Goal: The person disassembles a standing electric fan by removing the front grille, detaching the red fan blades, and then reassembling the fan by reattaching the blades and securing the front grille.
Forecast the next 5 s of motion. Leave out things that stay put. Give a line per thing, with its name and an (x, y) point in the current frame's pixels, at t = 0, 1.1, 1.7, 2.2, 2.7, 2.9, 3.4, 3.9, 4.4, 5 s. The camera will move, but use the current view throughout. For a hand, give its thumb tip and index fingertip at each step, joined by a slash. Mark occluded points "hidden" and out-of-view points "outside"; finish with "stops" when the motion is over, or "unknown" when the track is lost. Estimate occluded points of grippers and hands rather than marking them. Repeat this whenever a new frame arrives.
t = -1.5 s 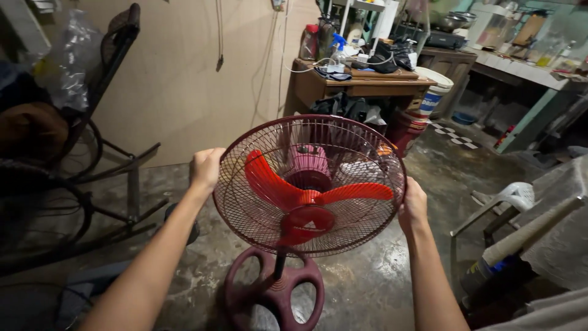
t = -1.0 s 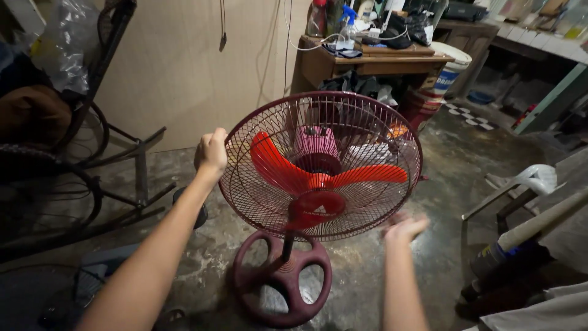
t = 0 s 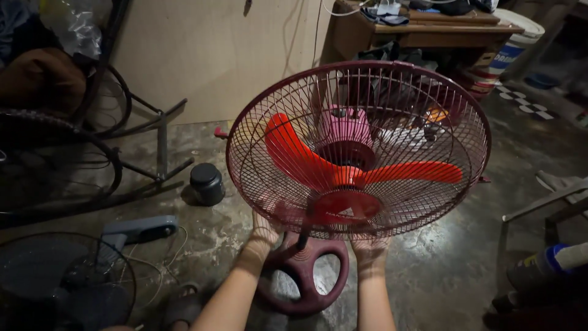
maroon front fan grille: (354, 170) (346, 174) (355, 170) (232, 299) (198, 297) (212, 313) outside (264, 324) outside outside
left hand: (261, 195)/(278, 197) (421, 95)/(404, 54) (455, 69)/(449, 5) (178, 162)/(131, 156) (155, 211)/(153, 201) (169, 254)/(172, 247) (183, 327)/(190, 315) (197, 328)/(196, 321) (223, 324)/(222, 308) (237, 203)/(225, 191)
right hand: (387, 214)/(375, 202) (338, 226)/(318, 217) (336, 229)/(317, 217) (315, 261)/(273, 266) (270, 317)/(257, 320) outside outside outside (298, 321)/(309, 312) (347, 209)/(346, 222)

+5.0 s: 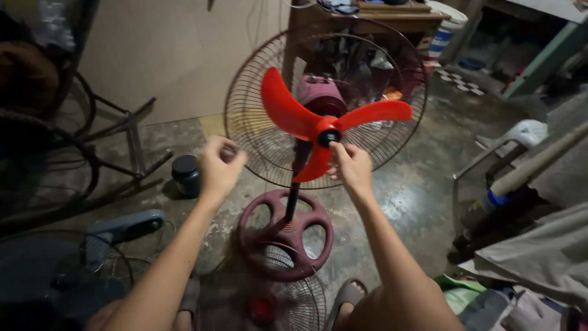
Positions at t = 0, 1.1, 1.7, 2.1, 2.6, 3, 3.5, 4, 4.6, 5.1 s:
left hand: (241, 154)/(228, 146) (229, 135)/(210, 109) (269, 126)/(271, 108) (267, 123)/(277, 109) (268, 120)/(277, 109) (266, 123)/(277, 108) (265, 125)/(277, 106) (268, 131)/(276, 105) stops
right hand: (333, 141)/(333, 153) (318, 126)/(323, 144) (319, 129)/(322, 148) (317, 130)/(322, 143) (312, 136)/(330, 139) (316, 131)/(324, 145) (319, 140)/(331, 125) (321, 136)/(336, 127) (318, 130)/(332, 132) (322, 132)/(336, 134)

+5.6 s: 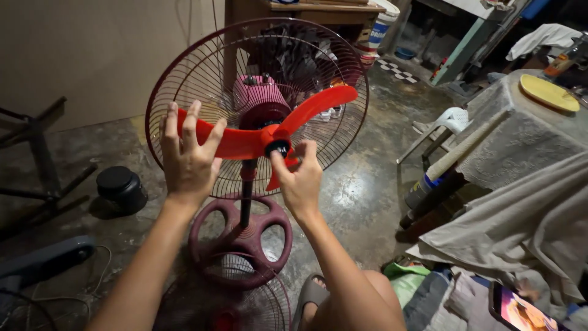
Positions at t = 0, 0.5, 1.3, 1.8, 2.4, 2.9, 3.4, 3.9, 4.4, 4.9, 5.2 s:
left hand: (217, 153)/(223, 123) (228, 161)/(201, 104) (217, 147)/(188, 103) (216, 150)/(189, 106) (226, 155)/(188, 106) (230, 164)/(192, 108) stops
right hand: (279, 153)/(291, 152) (291, 146)/(293, 158) (283, 148)/(291, 158) (291, 147)/(287, 160) (293, 152)/(289, 161) (288, 153)/(294, 158) (287, 162)/(294, 162) (279, 160)/(290, 159) (288, 155)/(294, 158) (290, 151)/(288, 165) (275, 155)/(292, 156)

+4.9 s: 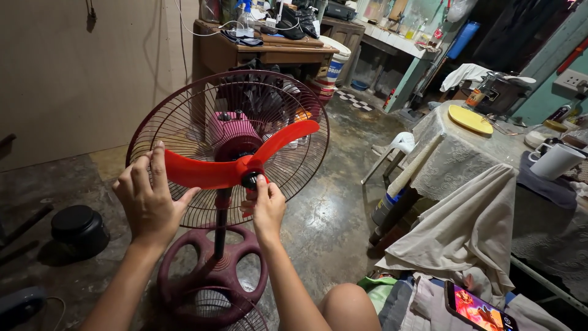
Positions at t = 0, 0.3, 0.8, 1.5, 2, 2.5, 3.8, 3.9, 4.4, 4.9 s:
red three-blade fan propeller: (249, 168) (248, 168) (248, 169) (249, 170) (249, 170) (245, 175) (243, 205) (253, 225) outside outside
black blade cap knob: (253, 180) (252, 179) (252, 180) (252, 181) (250, 190) (281, 198) (279, 205) (283, 226) (246, 324) outside
left hand: (199, 194)/(160, 146) (200, 194)/(159, 146) (200, 194)/(160, 146) (200, 194)/(161, 146) (200, 194)/(161, 146) (201, 196)/(159, 147) (189, 195)/(160, 157) (176, 192)/(154, 162) (151, 217)/(117, 182) (156, 209)/(137, 178)
right hand: (260, 177)/(259, 190) (245, 182)/(262, 181) (261, 177)/(252, 192) (255, 179)/(255, 192) (259, 185)/(250, 191) (281, 184)/(282, 182) (274, 193)/(269, 185) (279, 214)/(275, 205) outside outside

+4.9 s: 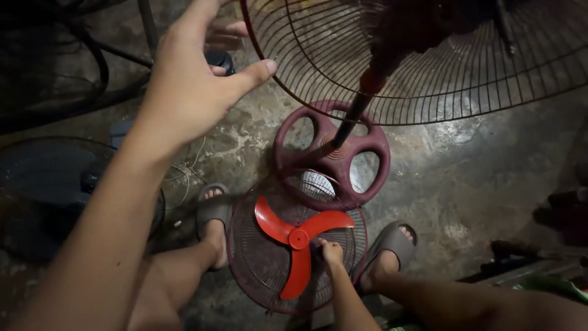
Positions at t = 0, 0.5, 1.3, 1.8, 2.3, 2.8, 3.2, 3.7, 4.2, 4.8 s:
black blade cap knob: (318, 246) (323, 330) (323, 330) (323, 330) (323, 330) (323, 330) (323, 330) hidden hidden hidden
black rear grille lock nut: (487, 11) (487, 11) outside (471, 0) outside outside outside (464, 10) outside outside
left hand: (268, 72)/outside (295, 60)/(281, 8) (293, 30)/(291, 12) (282, 5)/(287, 19) (277, 1)/(287, 25) (274, 3)/(286, 17) outside/(291, 12) outside outside outside
right hand: (319, 235)/(320, 241) (473, 96)/(489, 93) outside outside outside outside (439, 8)/outside outside/(449, 26) outside outside/(509, 1)

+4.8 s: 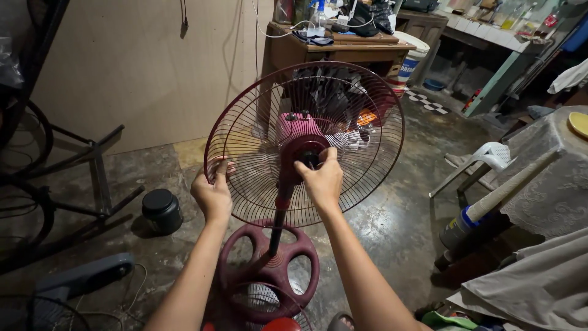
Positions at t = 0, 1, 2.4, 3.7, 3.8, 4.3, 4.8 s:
right hand: (297, 161)/(321, 159) (305, 146)/(316, 162) (295, 156)/(321, 158) (297, 166)/(318, 153) (298, 170)/(315, 150) (296, 160)/(316, 161) (297, 156)/(309, 175)

